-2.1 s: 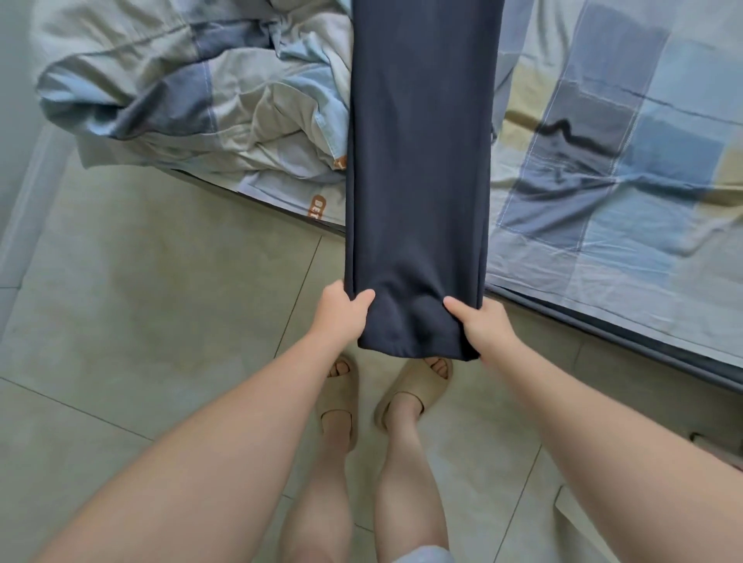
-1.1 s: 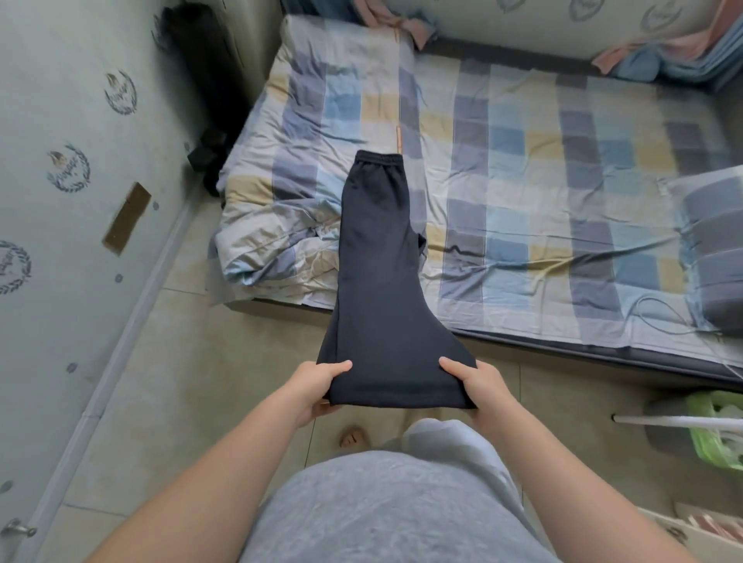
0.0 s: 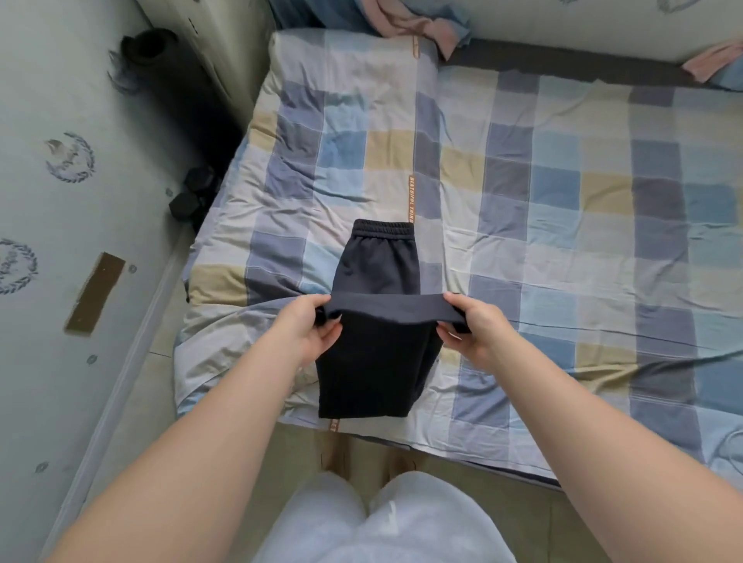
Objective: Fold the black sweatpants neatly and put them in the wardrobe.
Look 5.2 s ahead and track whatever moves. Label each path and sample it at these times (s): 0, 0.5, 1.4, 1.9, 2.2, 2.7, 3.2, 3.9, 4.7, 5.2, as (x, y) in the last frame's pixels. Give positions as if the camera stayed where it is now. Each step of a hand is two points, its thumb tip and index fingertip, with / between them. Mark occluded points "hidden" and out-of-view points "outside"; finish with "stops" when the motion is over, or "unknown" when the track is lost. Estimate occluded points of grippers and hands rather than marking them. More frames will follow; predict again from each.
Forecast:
black sweatpants: (377, 331) (377, 315) (377, 300) (378, 305) (378, 310) (376, 354) (378, 339) (394, 313) stops
left hand: (331, 301)/(334, 300) (353, 231)/(356, 231) (349, 340)/(351, 341) (343, 367)/(324, 367) (340, 374)/(332, 378) (327, 433)/(319, 437) (325, 367)/(324, 376) (387, 299)/(382, 278) (381, 299)/(353, 274) (373, 294)/(362, 290)
right hand: (441, 297)/(443, 302) (424, 241)/(424, 244) (405, 332)/(410, 336) (396, 371)/(427, 367) (396, 380)/(412, 386) (394, 439)/(403, 442) (422, 385)/(424, 388) (413, 306)/(428, 297) (425, 317)/(435, 318) (415, 320)/(423, 320)

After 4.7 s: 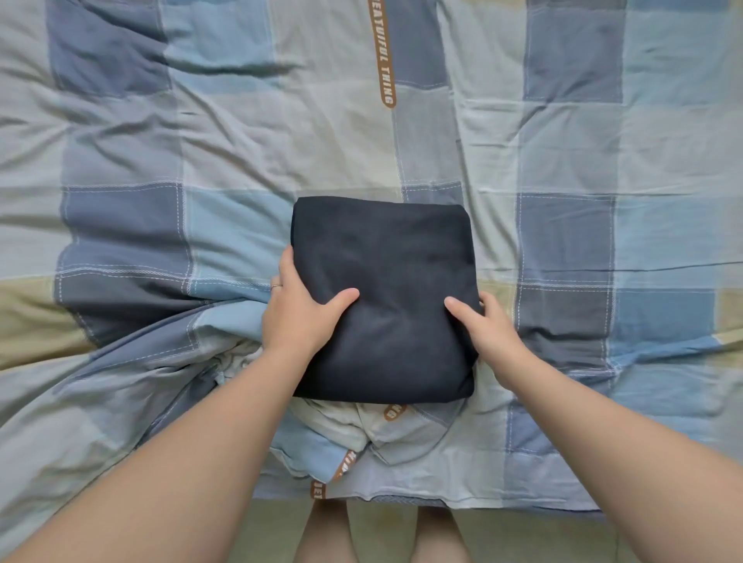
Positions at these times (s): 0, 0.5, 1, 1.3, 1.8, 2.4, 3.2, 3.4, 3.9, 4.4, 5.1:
black sweatpants: (385, 300) (380, 308) (310, 534) outside hidden hidden hidden hidden hidden hidden hidden
left hand: (354, 287)/(291, 243) (336, 282)/(316, 270) (277, 484)/(257, 479) outside unknown
right hand: (445, 302)/(462, 291) (429, 316)/(442, 306) (381, 537)/(375, 531) outside unknown

